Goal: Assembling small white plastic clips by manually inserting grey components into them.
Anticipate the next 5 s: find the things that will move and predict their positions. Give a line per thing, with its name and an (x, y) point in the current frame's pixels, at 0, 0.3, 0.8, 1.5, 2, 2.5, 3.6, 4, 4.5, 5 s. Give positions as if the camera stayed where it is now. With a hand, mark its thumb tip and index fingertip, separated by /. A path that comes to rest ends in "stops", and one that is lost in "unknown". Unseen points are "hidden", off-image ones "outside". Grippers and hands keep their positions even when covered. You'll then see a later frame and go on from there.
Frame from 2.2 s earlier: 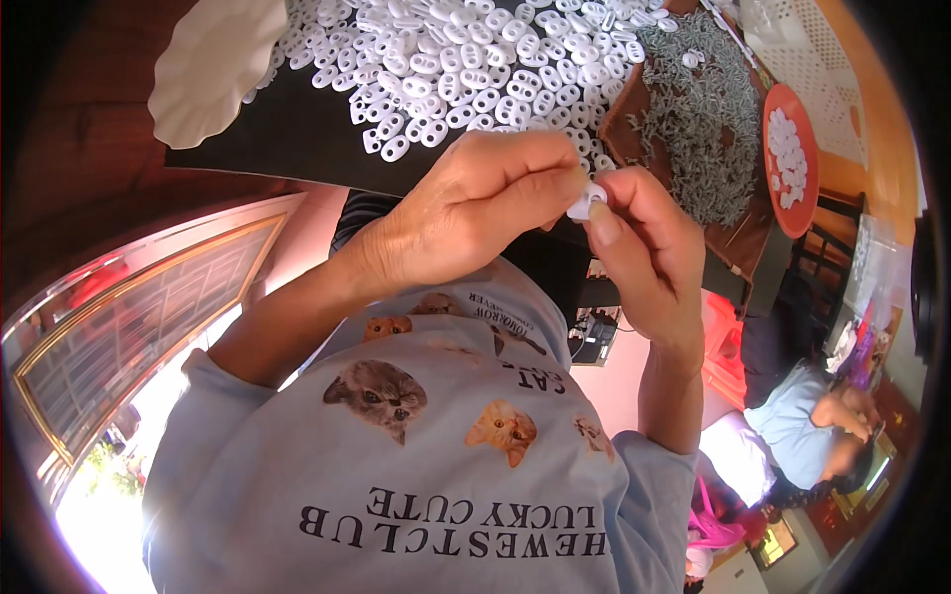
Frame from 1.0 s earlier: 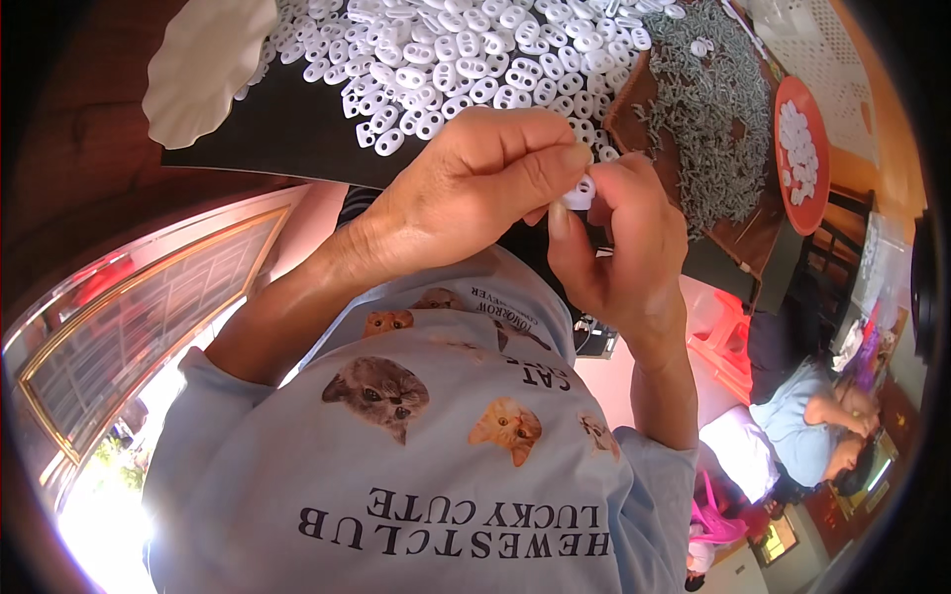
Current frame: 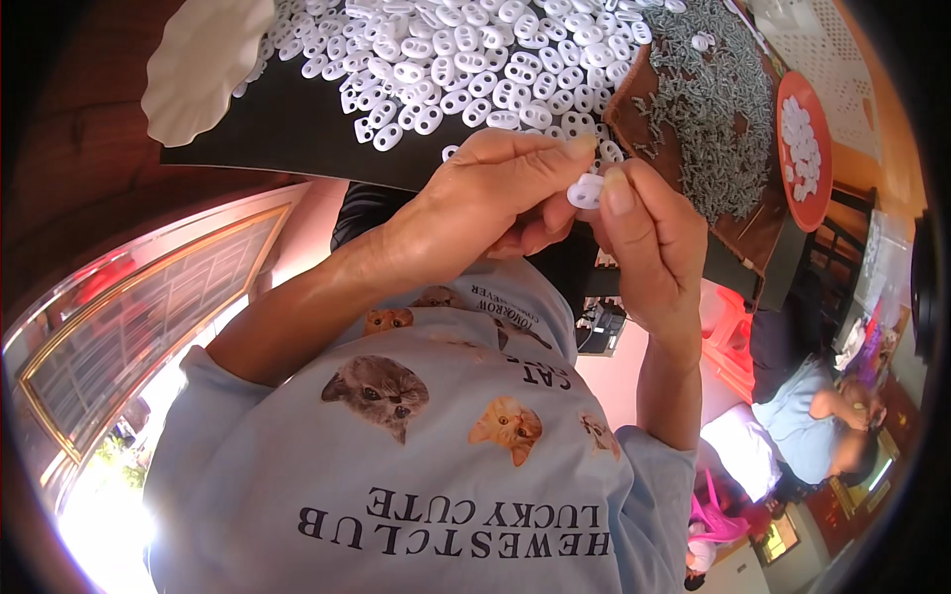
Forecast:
left hand: (577, 141)/(558, 218) (577, 142)/(553, 217) (574, 155)/(574, 188) (575, 176)/(573, 193) (564, 183)/(563, 191) (568, 162)/(566, 176) (562, 170)/(559, 183) (568, 169)/(561, 183) (558, 172)/(553, 183) (557, 171)/(552, 186)
right hand: (606, 186)/(587, 206) (611, 183)/(590, 209) (580, 199)/(593, 174) (590, 198)/(590, 184) (595, 193)/(588, 189) (578, 194)/(582, 183) (569, 196)/(574, 179) (550, 210)/(571, 186) (551, 205)/(568, 185) (555, 201)/(567, 181)

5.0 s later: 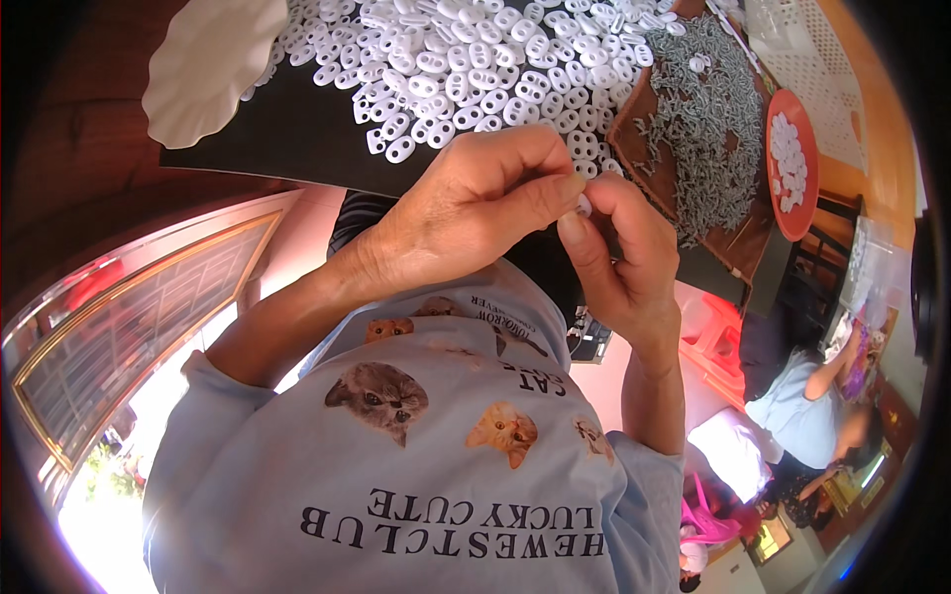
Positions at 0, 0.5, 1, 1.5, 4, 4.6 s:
left hand: (570, 189)/(563, 202) (592, 191)/(577, 203) (587, 196)/(580, 213) (573, 220)/(576, 211) (518, 197)/(498, 202) (519, 195)/(497, 202)
right hand: (566, 217)/(577, 198) (599, 206)/(599, 205) (612, 204)/(593, 208) (616, 192)/(603, 204) (556, 110)/(550, 50) (529, 125)/(529, 74)

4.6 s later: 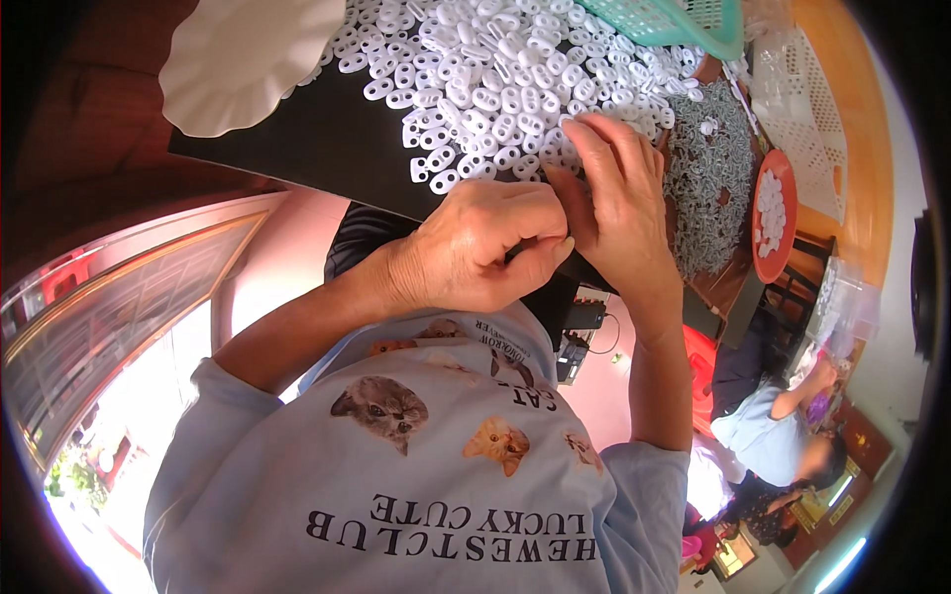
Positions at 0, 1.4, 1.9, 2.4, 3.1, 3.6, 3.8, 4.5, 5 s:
left hand: (556, 241)/(539, 246) (549, 217)/(538, 226) (545, 232)/(531, 238) (541, 267)/(520, 261) (551, 275)/(528, 267) (550, 279)/(520, 272) (547, 290)/(522, 278) (427, 249)/(433, 281) (447, 209)/(490, 225)
right hand: (563, 173)/(573, 128) (608, 168)/(608, 141) (576, 159)/(564, 116) (607, 160)/(604, 131) (582, 142)/(575, 111) (583, 142)/(575, 113) (577, 152)/(566, 118) (529, 211)/(523, 177) (489, 268)/(470, 243)

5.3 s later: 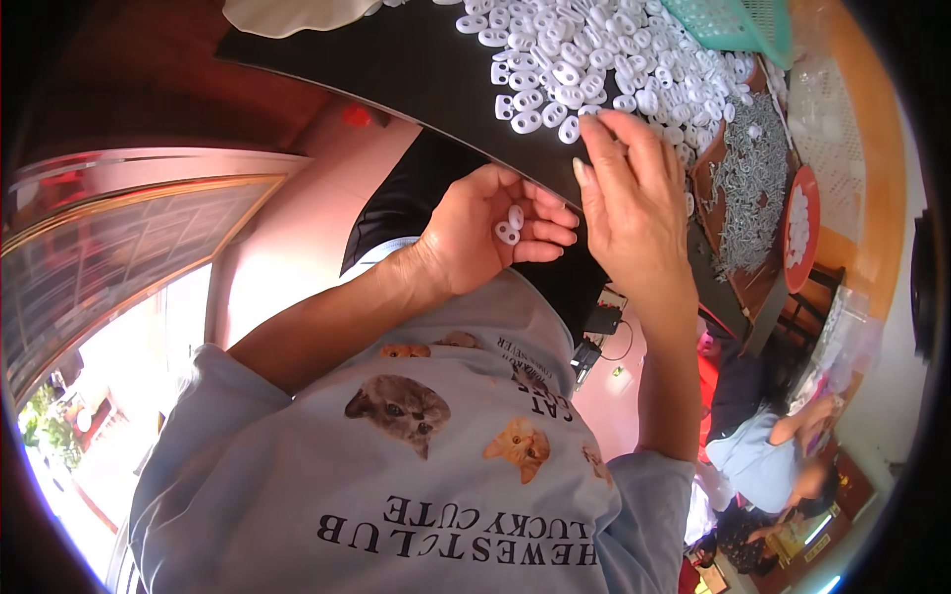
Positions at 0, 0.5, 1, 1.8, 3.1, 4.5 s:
handful of white plastic clips: (510, 226) (508, 214) (502, 212) (499, 214) (503, 205) (494, 209)
left hand: (514, 169)/(552, 201) (502, 169)/(543, 183) (497, 164)/(537, 189) (499, 173)/(539, 196) (491, 153)/(538, 171) (491, 170)/(533, 190)
right hand: (593, 169)/(592, 128) (547, 226)/(531, 187) (555, 213)/(542, 172) (609, 151)/(592, 104) (563, 184)/(552, 138) (606, 147)/(587, 94)

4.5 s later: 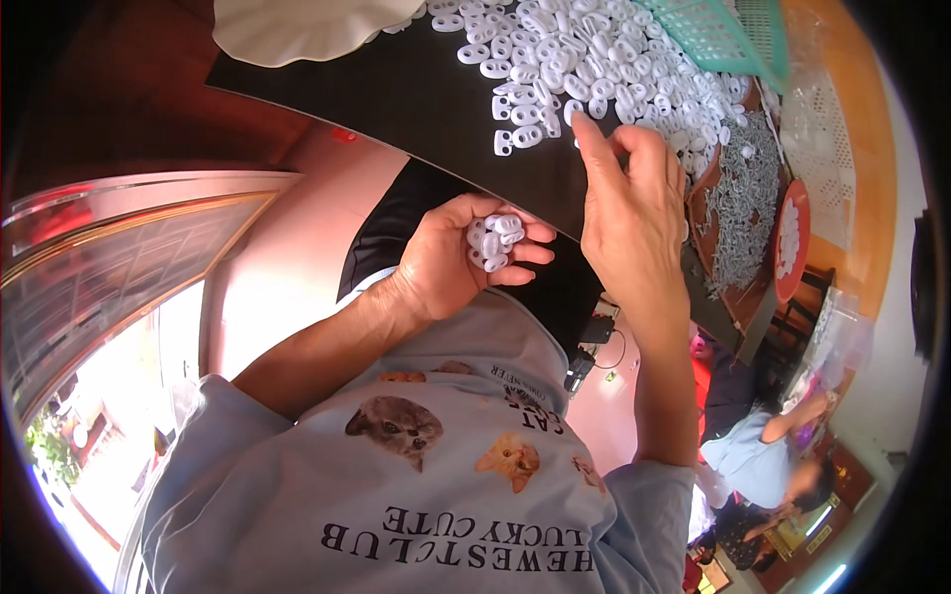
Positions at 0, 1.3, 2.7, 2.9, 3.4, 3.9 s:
handful of white plastic clips: (493, 241) (491, 249) (515, 257) (518, 260) (533, 278) (534, 276)
left hand: (491, 201)/(531, 221) (491, 201)/(532, 226) (513, 210)/(554, 228) (522, 218)/(563, 240) (547, 235)/(577, 261) (549, 235)/(576, 260)
right hand: (605, 180)/(588, 128) (615, 216)/(603, 169) (548, 289)/(537, 247) (609, 290)/(614, 257) (631, 224)/(650, 194) (637, 210)/(652, 183)

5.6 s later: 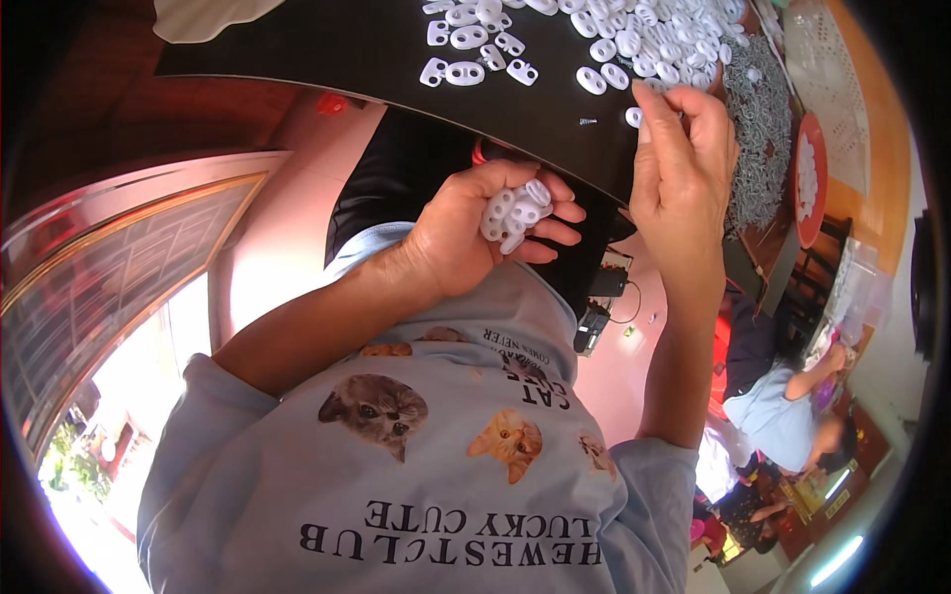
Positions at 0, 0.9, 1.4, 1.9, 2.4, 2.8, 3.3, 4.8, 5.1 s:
handful of white plastic clips: (514, 214) (508, 202) (499, 197) (496, 198) (506, 205) (509, 203) (499, 194) hidden hidden
left hand: (523, 163)/(568, 191) (508, 152)/(557, 178) (495, 147)/(544, 166) (491, 145)/(539, 162) (500, 149)/(546, 172) (509, 155)/(558, 178) (494, 143)/(543, 162) unknown
right hand: (648, 139)/(638, 91) (613, 129)/(606, 90) (615, 129)/(597, 79) (564, 223)/(553, 179) (597, 209)/(585, 167) (648, 163)/(658, 123) (566, 221)/(553, 183) (632, 181)/(643, 148) (631, 184)/(646, 154)

